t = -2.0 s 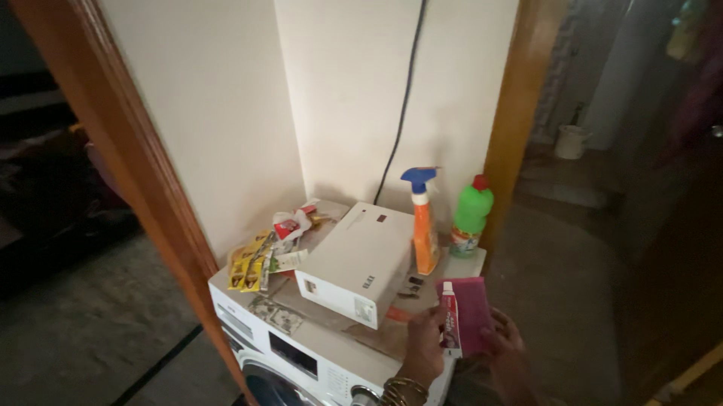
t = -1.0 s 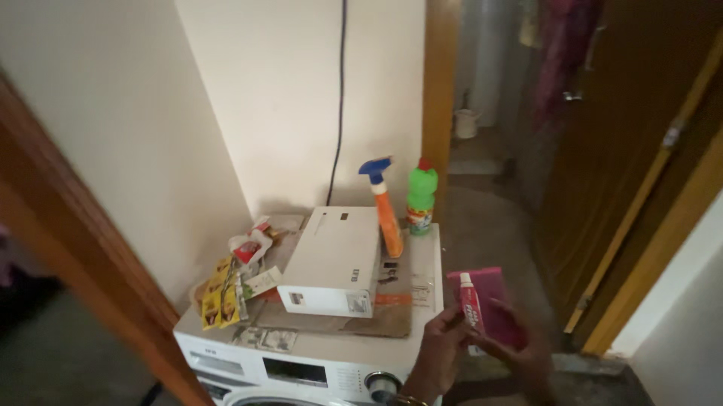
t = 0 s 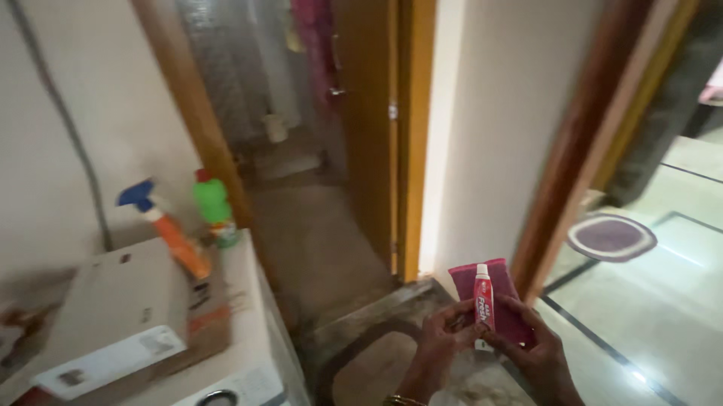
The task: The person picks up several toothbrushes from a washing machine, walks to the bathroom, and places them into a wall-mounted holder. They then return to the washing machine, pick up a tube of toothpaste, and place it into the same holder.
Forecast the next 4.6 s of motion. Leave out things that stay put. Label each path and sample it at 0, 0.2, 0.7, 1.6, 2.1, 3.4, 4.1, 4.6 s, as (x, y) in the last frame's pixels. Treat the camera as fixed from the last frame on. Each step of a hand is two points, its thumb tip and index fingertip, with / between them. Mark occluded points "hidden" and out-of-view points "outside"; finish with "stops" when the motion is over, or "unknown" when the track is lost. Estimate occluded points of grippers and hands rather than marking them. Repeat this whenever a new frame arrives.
red toothpaste tube: (483, 304) (556, 320) (682, 322) outside outside outside outside outside
pink scrub pad: (490, 303) (563, 318) (687, 323) outside outside outside outside outside
left hand: (480, 325)/(483, 303) (556, 339)/(555, 315) (689, 340)/(682, 321) outside outside outside outside outside
right hand: (489, 335)/(501, 301) (564, 353)/(574, 316) (687, 356)/(704, 324) outside outside outside outside outside

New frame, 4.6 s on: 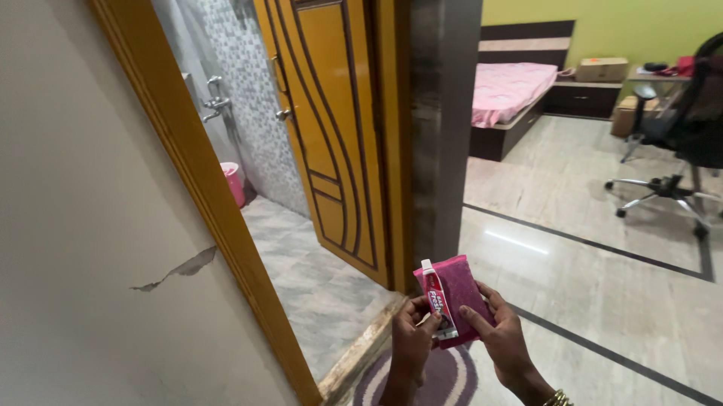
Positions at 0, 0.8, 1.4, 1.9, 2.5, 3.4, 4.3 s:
red toothpaste tube: (437, 300) (399, 206) (332, 177) (305, 164) (299, 144) (238, 128) (198, 131)
pink scrub pad: (453, 300) (409, 202) (341, 172) (314, 157) (305, 141) (245, 122) (203, 118)
left hand: (437, 312)/(437, 301) (402, 213)/(398, 208) (335, 182)/(331, 179) (308, 168)/(304, 166) (302, 147)/(298, 146) (241, 130)/(238, 129) (201, 132)/(197, 133)
right hand: (465, 308)/(470, 285) (416, 202)/(416, 190) (346, 172)/(349, 161) (319, 157)/(320, 147) (310, 141)/(308, 132) (251, 126)/(249, 115) (214, 128)/(202, 110)

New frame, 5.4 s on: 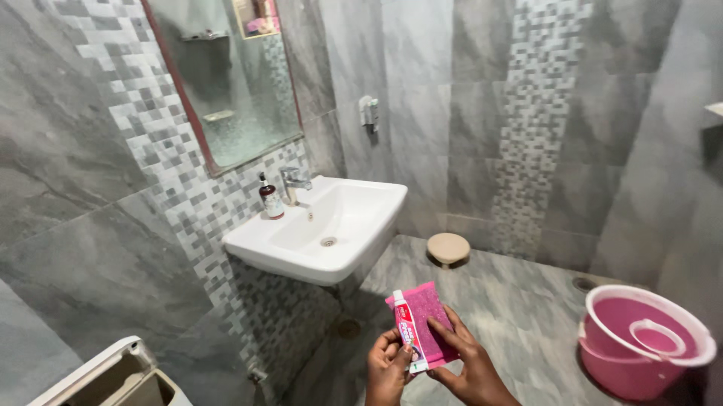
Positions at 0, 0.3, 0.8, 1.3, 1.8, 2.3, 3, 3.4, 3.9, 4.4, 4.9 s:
red toothpaste tube: (409, 332) (406, 276) (384, 248) (332, 220) (288, 234) (273, 238) (264, 236) (263, 241) (272, 235) (305, 217) (336, 209)
pink scrub pad: (426, 327) (419, 270) (393, 242) (338, 216) (293, 224) (277, 228) (269, 224) stops
left hand: (410, 342)/(407, 328) (407, 284)/(404, 276) (387, 253)/(383, 248) (334, 226)/(331, 223) (291, 239)/(287, 235) (276, 243)/(272, 241) (267, 242)/(262, 238) (267, 247)/(261, 243) (275, 240)/(270, 238) (307, 224)/(304, 222) (336, 216)/(335, 216)
right hand: (430, 371)/(427, 314) (425, 301)/(420, 257) (405, 261)/(395, 230) (349, 231)/(339, 204) (305, 234)/(293, 212) (290, 233)/(279, 218) (280, 225)/(271, 214) (279, 224)/(273, 214) (282, 221)/(277, 217) (308, 214)/(307, 213) (338, 204)/(339, 206)

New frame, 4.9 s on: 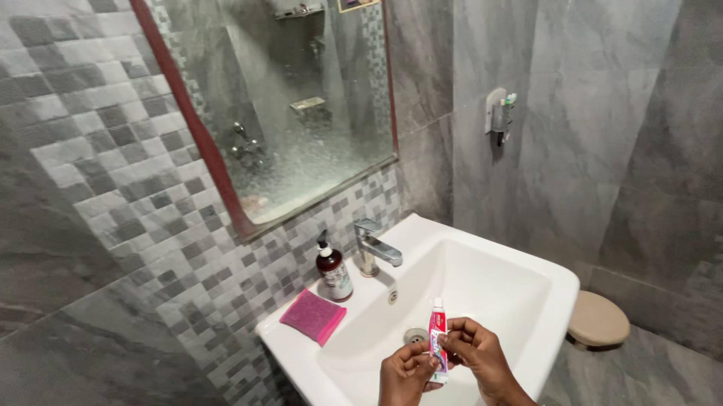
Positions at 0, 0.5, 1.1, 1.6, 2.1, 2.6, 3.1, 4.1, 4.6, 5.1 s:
red toothpaste tube: (437, 339) (531, 300) (654, 261) (642, 208) (587, 170) (564, 145) (554, 131) (504, 90) (501, 91) (500, 96)
left hand: (436, 358)/(432, 345) (532, 316)/(527, 305) (627, 270)/(617, 265) (620, 212)/(615, 208) (574, 177)/(565, 170) (555, 153)/(545, 147) (546, 138)/(537, 135) (495, 100)/(490, 94) (497, 96)/(496, 89) (496, 102)/(496, 94)
right hand: (443, 337)/(442, 331) (539, 297)/(533, 288) (669, 256)/(677, 232) (682, 203)/(675, 197) (609, 169)/(608, 159) (583, 141)/(579, 133) (574, 125)/(567, 121) (519, 84)/(515, 82) (513, 88)/(509, 86) (510, 94)/(507, 92)

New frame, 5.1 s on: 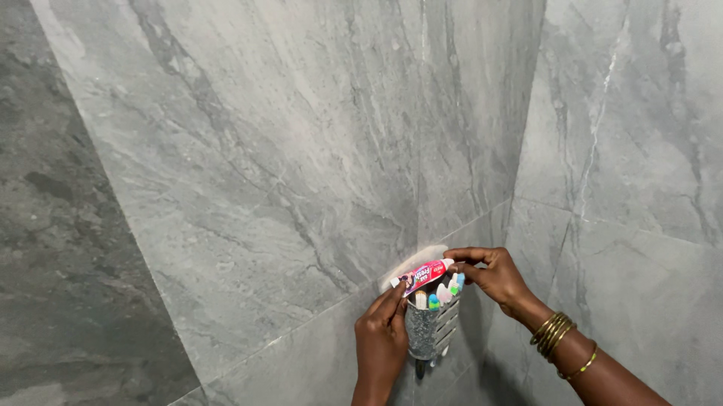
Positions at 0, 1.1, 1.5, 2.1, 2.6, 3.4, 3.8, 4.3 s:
left hand: (402, 304)/(403, 282) (401, 312)/(403, 287) (403, 312)/(401, 287) (402, 319)/(389, 290) (399, 334)/(389, 307) (437, 353)/(423, 331) (448, 362)/(447, 345) (511, 399)/(513, 370)
right hand: (453, 267)/(447, 256) (453, 267)/(446, 257) (456, 267)/(448, 256) (465, 271)/(457, 261) (484, 295)/(480, 279) (452, 356)/(445, 346) (472, 363)/(467, 356) (538, 392)/(535, 375)

